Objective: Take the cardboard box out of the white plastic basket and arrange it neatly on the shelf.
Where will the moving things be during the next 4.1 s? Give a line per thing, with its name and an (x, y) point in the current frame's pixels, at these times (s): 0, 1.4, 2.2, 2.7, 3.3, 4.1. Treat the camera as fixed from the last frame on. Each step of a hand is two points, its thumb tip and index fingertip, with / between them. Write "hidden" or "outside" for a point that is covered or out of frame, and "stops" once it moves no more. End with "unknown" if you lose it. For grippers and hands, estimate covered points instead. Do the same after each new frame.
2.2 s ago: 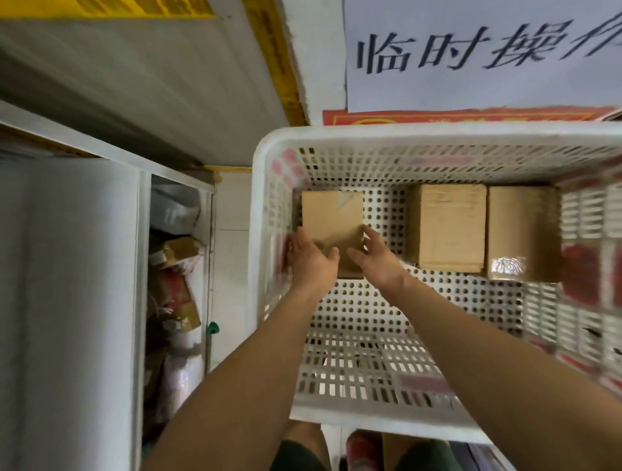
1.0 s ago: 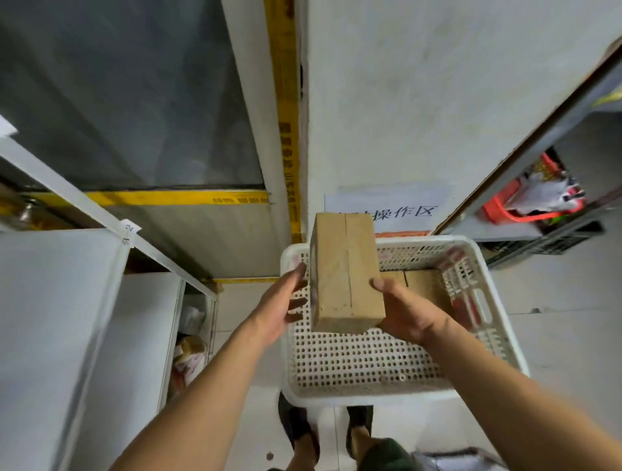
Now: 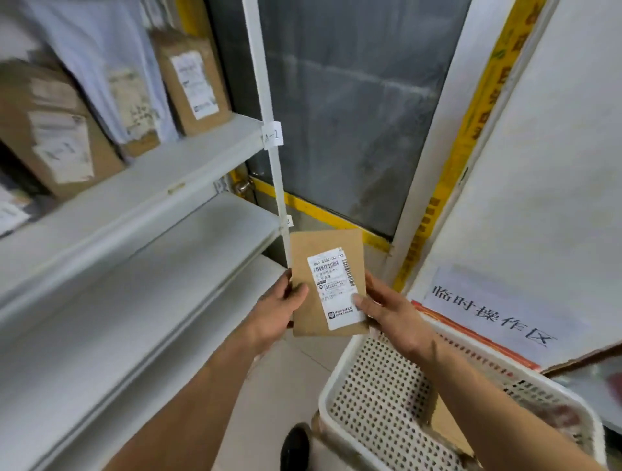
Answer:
cardboard box with white shipping label: (328, 283) outside outside outside outside outside
right hand: (357, 297)/(354, 269) outside outside outside outside outside

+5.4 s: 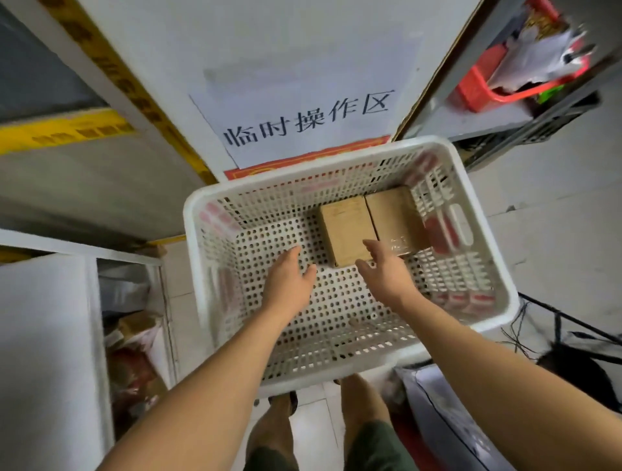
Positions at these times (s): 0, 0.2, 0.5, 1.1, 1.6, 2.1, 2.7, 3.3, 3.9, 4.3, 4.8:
worn cardboard box labeled A-2: (348, 231) (348, 231) (348, 227) (327, 234) (291, 244) (182, 244) (157, 272) outside hidden hidden hidden
left hand: (315, 261)/(298, 242) (330, 247)/(309, 235) (345, 237)/(319, 232) (319, 251)/(308, 240) (293, 267)/(240, 227) (260, 334)/(143, 213) (106, 335)/(139, 284) outside unknown
right hand: (358, 259)/(366, 240) (363, 245)/(370, 230) (365, 244)/(372, 223) (337, 245)/(347, 224) (319, 268)/(320, 251) (191, 272)/(210, 243) (228, 248)/(204, 237) outside unknown

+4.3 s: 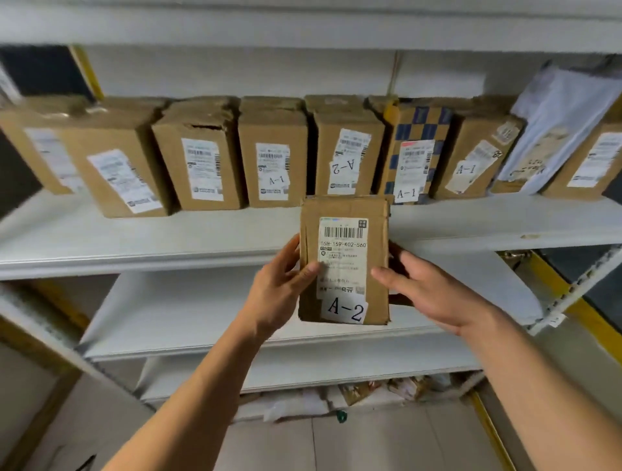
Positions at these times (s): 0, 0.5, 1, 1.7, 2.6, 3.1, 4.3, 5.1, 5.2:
worn cardboard box labeled A-2: (344, 260) (198, 210) (22, 198) outside (10, 166) outside hidden hidden hidden
left hand: (317, 262)/(313, 233) (161, 224)/(146, 190) outside outside outside (36, 200)/(27, 190) (584, 376)/(588, 359) outside outside
right hand: (375, 268)/(366, 240) (238, 213)/(230, 191) (82, 209)/(69, 187) (59, 206)/(67, 170) (48, 198)/(70, 160) (85, 208)/(93, 185) outside outside outside

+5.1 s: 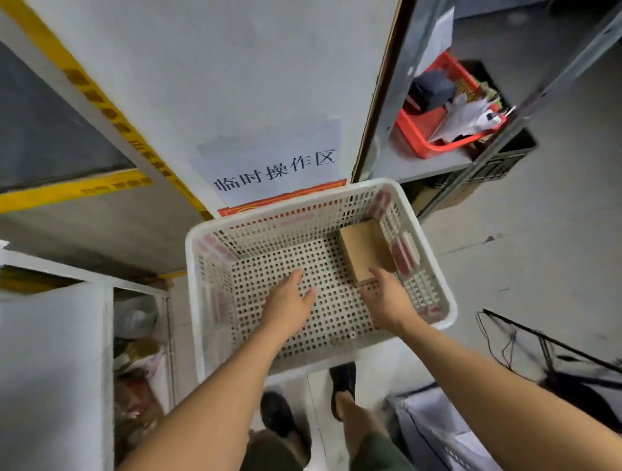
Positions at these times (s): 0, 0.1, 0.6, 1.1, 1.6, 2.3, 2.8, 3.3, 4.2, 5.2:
cardboard box with glossy tape: (366, 251) (366, 251) (364, 248) (355, 254) (338, 259) (245, 254) outside outside hidden hidden
left hand: (316, 284)/(302, 265) (325, 276)/(311, 259) (358, 259)/(337, 252) (348, 266)/(336, 258) (306, 278)/(310, 259) (182, 259)/(183, 258) outside unknown
right hand: (359, 286)/(371, 267) (365, 279)/(378, 263) (369, 267)/(379, 248) (363, 263)/(377, 243) (367, 252)/(351, 258) (261, 236)/(258, 224) outside unknown

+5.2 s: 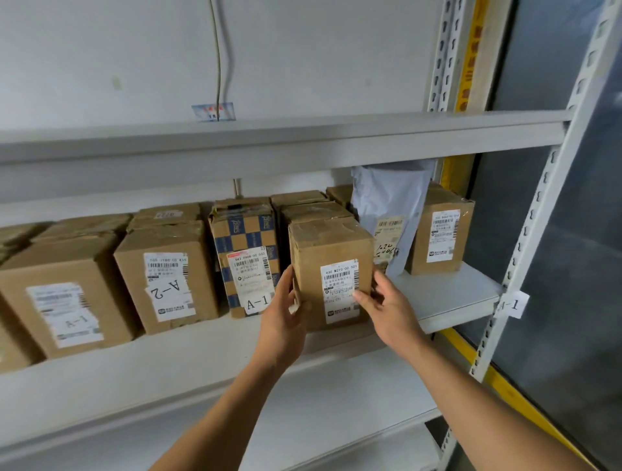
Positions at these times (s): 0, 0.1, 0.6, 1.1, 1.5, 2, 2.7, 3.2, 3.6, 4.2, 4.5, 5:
cardboard box with glossy tape: (331, 273) (332, 273) (348, 276) (444, 264) (467, 249) (466, 243) (460, 245) (455, 247) (445, 249) stops
left hand: (306, 302)/(299, 264) (305, 302)/(298, 262) (321, 307)/(310, 267) (415, 288)/(405, 251) (440, 273)/(435, 238) (438, 270)/(430, 240) (450, 266)/(417, 231) (442, 270)/(417, 234) (429, 272)/(405, 235) (428, 269)/(406, 233) (428, 270)/(407, 232) (419, 270)/(400, 236)
right hand: (354, 293)/(358, 267) (354, 292)/(357, 266) (371, 293)/(374, 265) (463, 285)/(464, 262) (483, 269)/(487, 251) (487, 249)/(511, 225) (445, 194)/(444, 184) (438, 194)/(439, 191) (428, 196)/(427, 192) (425, 189)/(429, 178) (422, 189)/(421, 181) (423, 184)/(419, 180)

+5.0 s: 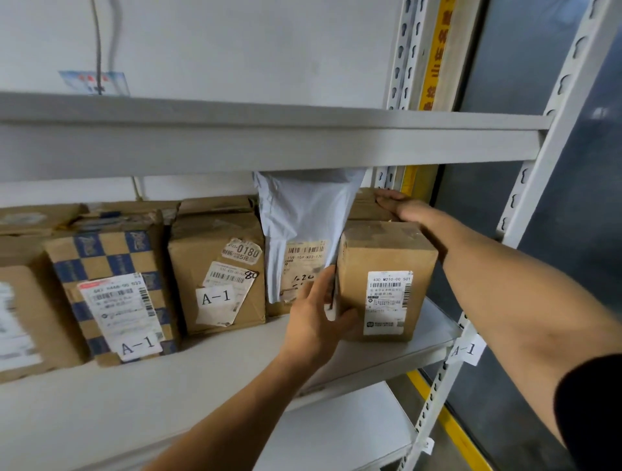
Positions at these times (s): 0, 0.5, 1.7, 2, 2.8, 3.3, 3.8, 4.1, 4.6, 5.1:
cardboard box with glossy tape: (386, 282) (390, 284) (358, 294) (358, 294) (358, 294) hidden hidden hidden hidden hidden
left hand: (356, 309)/(336, 264) (370, 311)/(347, 273) (259, 304)/(232, 275) (157, 307)/(136, 266) (48, 301)/outside outside outside outside outside outside
right hand: (375, 197)/(373, 191) (366, 198)/(362, 193) (305, 227)/(308, 219) (207, 279)/(212, 243) (125, 263)/(120, 202) (87, 279)/(67, 221) outside outside outside outside

